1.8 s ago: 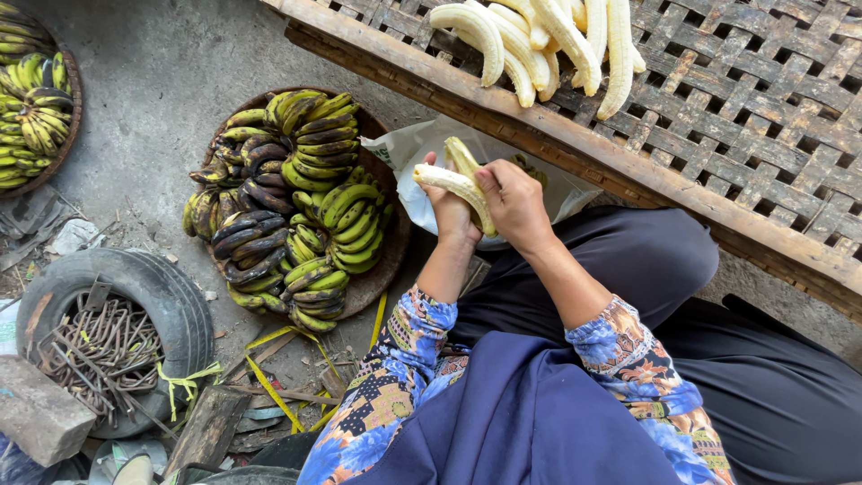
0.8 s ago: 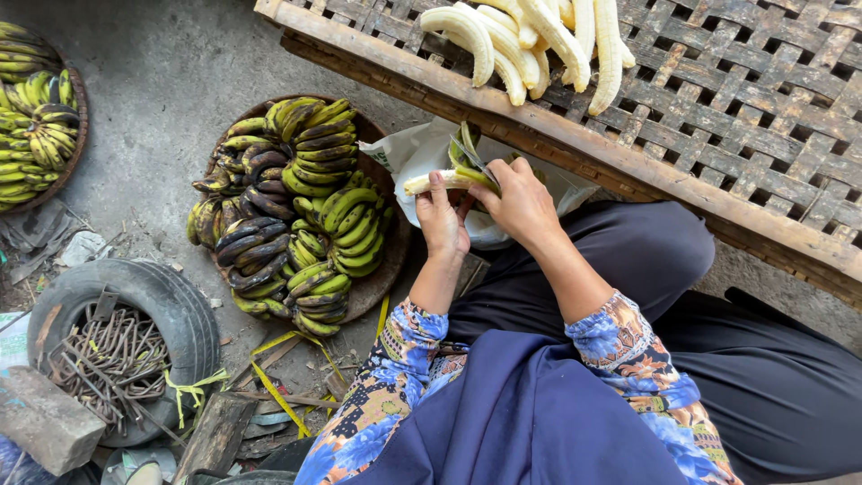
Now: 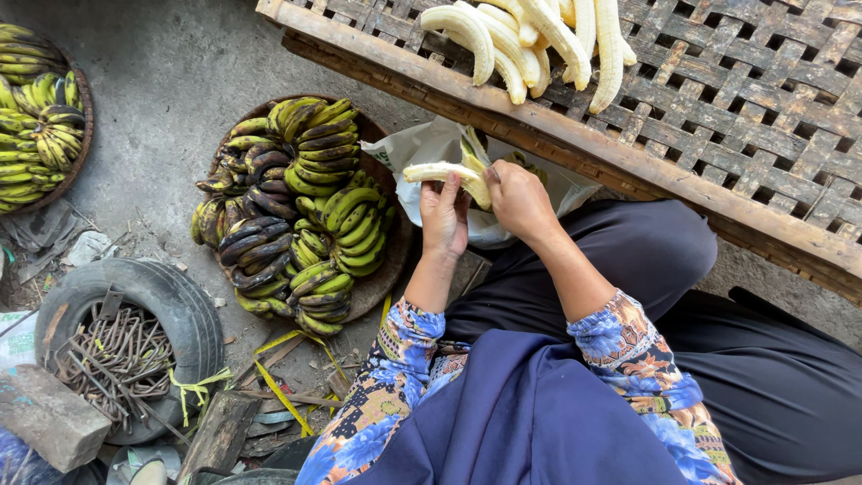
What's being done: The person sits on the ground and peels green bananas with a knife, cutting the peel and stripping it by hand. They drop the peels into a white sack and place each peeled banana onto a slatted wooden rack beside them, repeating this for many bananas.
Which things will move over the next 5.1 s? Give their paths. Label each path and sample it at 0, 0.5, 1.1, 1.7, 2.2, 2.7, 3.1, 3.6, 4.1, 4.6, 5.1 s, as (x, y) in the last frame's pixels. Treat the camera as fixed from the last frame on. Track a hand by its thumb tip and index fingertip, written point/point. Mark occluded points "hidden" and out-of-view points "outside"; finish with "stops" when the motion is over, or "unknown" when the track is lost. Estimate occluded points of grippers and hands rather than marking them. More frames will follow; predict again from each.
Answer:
steel knife: (482, 162) (485, 158) (468, 170) (470, 175) (490, 152) (505, 148) (588, 127) (566, 140) (556, 137) (541, 136) (533, 141)
banana: (450, 172) (441, 171) (439, 177) (439, 180) (455, 183) (412, 166) (472, 22) hidden hidden hidden hidden
left hand: (452, 175)/(442, 162) (434, 172)/(435, 163) (454, 178)/(441, 170) (452, 176)/(433, 168) (450, 177)/(455, 165) (413, 163)/(412, 147) (481, 29)/(478, 11) (380, 198)/(364, 189) (323, 232)/(301, 234) (306, 269)/(273, 275) (297, 221)/(291, 222)
right hand: (486, 173)/(495, 180) (478, 178)/(482, 167) (467, 191)/(475, 187) (470, 202)/(475, 190) (482, 174)/(488, 170) (497, 156)/(500, 158) (548, 128)/(548, 125) (537, 130)/(536, 128) (527, 126)/(526, 126) (512, 128)/(512, 128) (507, 131)/(507, 132)

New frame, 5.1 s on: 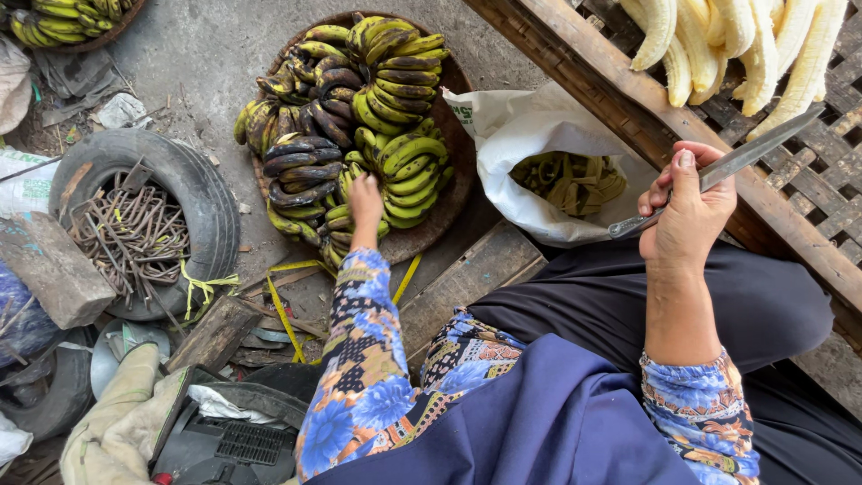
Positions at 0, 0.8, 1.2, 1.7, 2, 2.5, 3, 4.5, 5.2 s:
steel knife: (714, 172) (706, 167) (671, 185) (624, 208) (620, 206) (597, 210) (577, 216) (640, 174) (658, 162)
banana: hidden (421, 150) (473, 189) (551, 176) (549, 182) (559, 177) (563, 191) (570, 194) (601, 197)
left hand: (369, 165)/(359, 164) (428, 153)/(406, 152) (489, 218)/(486, 182) (574, 170)/(589, 170) (571, 172)/(583, 171) (568, 171)/(580, 169) (568, 186)/(589, 185) (567, 196)/(585, 187) (576, 189)/(603, 177)
right hand: (685, 150)/(683, 151) (669, 152)/(668, 150) (608, 193)/(601, 173) (624, 223)/(646, 172) (617, 222)/(644, 171) (601, 226)/(629, 191) (592, 231)/(597, 203) (639, 185)/(657, 150) (641, 181)/(638, 177)

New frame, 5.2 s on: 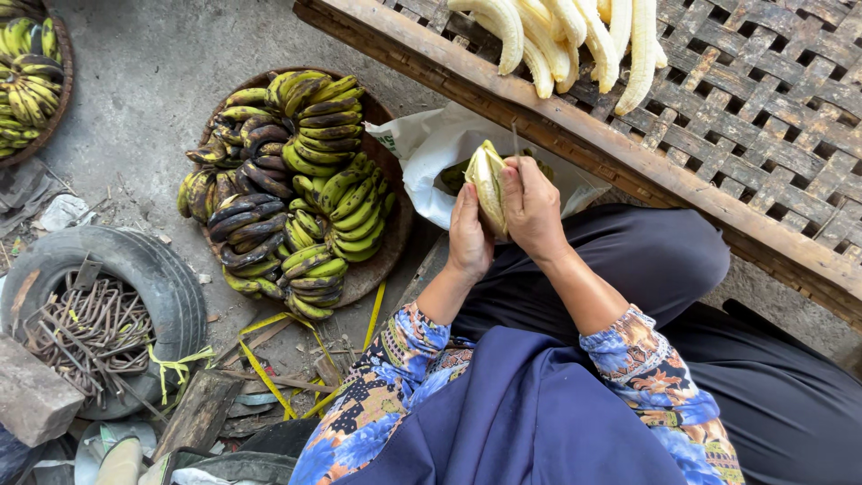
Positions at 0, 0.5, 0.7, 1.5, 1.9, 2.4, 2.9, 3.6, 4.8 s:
steel knife: (516, 148) (532, 151) (523, 154) (513, 165) (500, 160) (563, 144) (505, 170) (645, 142) (612, 153)
banana: (486, 189) (478, 192) (472, 190) (457, 209) (476, 208) (437, 181) (455, 171) outside outside
left hand: (467, 186)/(489, 171) (454, 176)/(472, 165) (492, 195)/(477, 166) (451, 191)/(465, 178) (499, 218)/(493, 194) (423, 180)/(423, 156) (442, 163)/(446, 136) outside (321, 195)/(323, 212)
right hand: (507, 168)/(506, 165) (509, 166)/(504, 165) (505, 173)/(500, 170) (516, 177)/(517, 166) (488, 187)/(495, 178) (524, 158)/(531, 157) (507, 181)/(522, 181) (595, 136)/(612, 128) (583, 135)/(591, 128)

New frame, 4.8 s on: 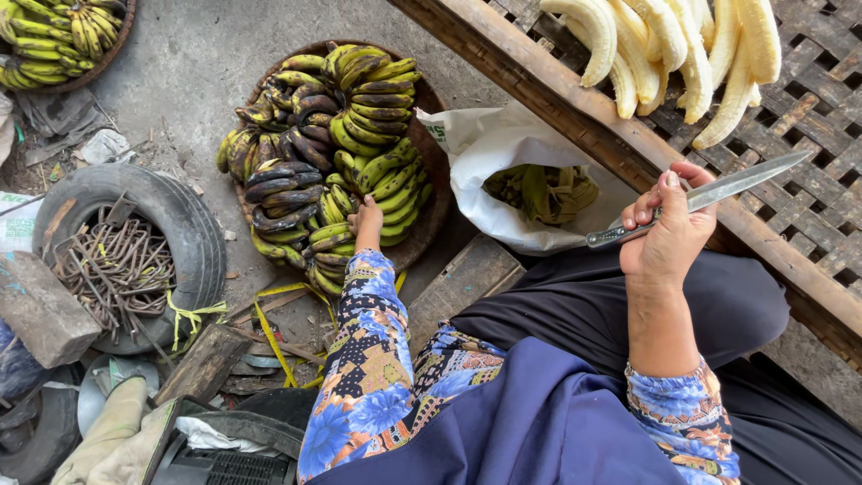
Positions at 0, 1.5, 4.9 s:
steel knife: (696, 199) (725, 116) (610, 212)
bunch of blackened bananas: (285, 198) (285, 198) (274, 178)
left hand: (368, 182)/(365, 198) (348, 41)/(333, 47) (232, 164)/(229, 182)
right hand: (669, 176)/(679, 170) (719, 98)/(719, 102) (621, 193)/(625, 205)

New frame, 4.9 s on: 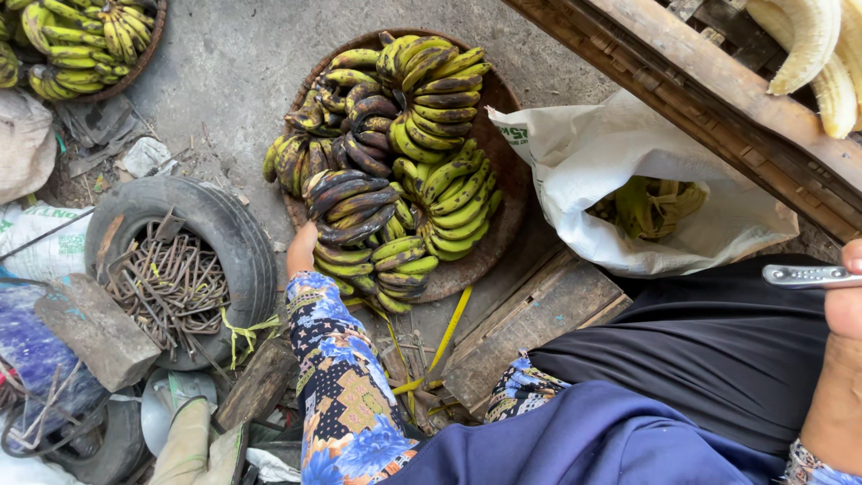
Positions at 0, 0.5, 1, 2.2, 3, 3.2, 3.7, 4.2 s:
steel knife: (832, 276) outside outside outside outside outside outside outside
banana: hidden hidden hidden hidden (502, 223) (633, 245) outside outside
bunch of blackened bananas: (350, 207) (363, 230) (406, 237) (459, 191) (484, 200) stops
left hand: (321, 210)/(314, 227) (340, 232)/(329, 240) (394, 240)/(372, 236) (556, 214)/(535, 186) (489, 223)/(510, 219) (628, 253)/(631, 235) outside outside

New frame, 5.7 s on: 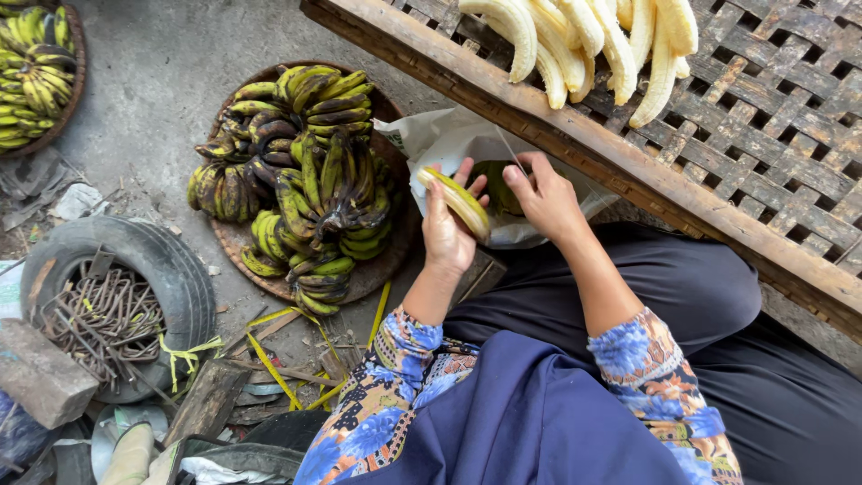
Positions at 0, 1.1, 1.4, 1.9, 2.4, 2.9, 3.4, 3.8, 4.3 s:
steel knife: (516, 159) (537, 180) (544, 172) (561, 172) (614, 175) (760, 221) outside (819, 249) (796, 254)
banana: (457, 202) (498, 205) (503, 210) (453, 200) (472, 121) (682, 40) (740, 97) (726, 108) (726, 108)
banana peel: hidden (508, 204) (510, 206) (527, 199) hidden hidden hidden hidden hidden
left hand: (430, 180)/(439, 157) (466, 181)/(494, 176) (483, 193)/(488, 174) (437, 187)/(437, 167) (457, 107)/(458, 80) (703, 19)/outside (772, 131)/(777, 76) (456, 227)/(447, 214) (372, 172)/(370, 144)
right hand: (509, 178)/(522, 163) (513, 194)/(513, 196) (518, 190)/(514, 192) (535, 182)/(537, 182) (571, 177)/(582, 168) (764, 188)/(760, 190) outside outside/(844, 240) (834, 222)/(813, 237)

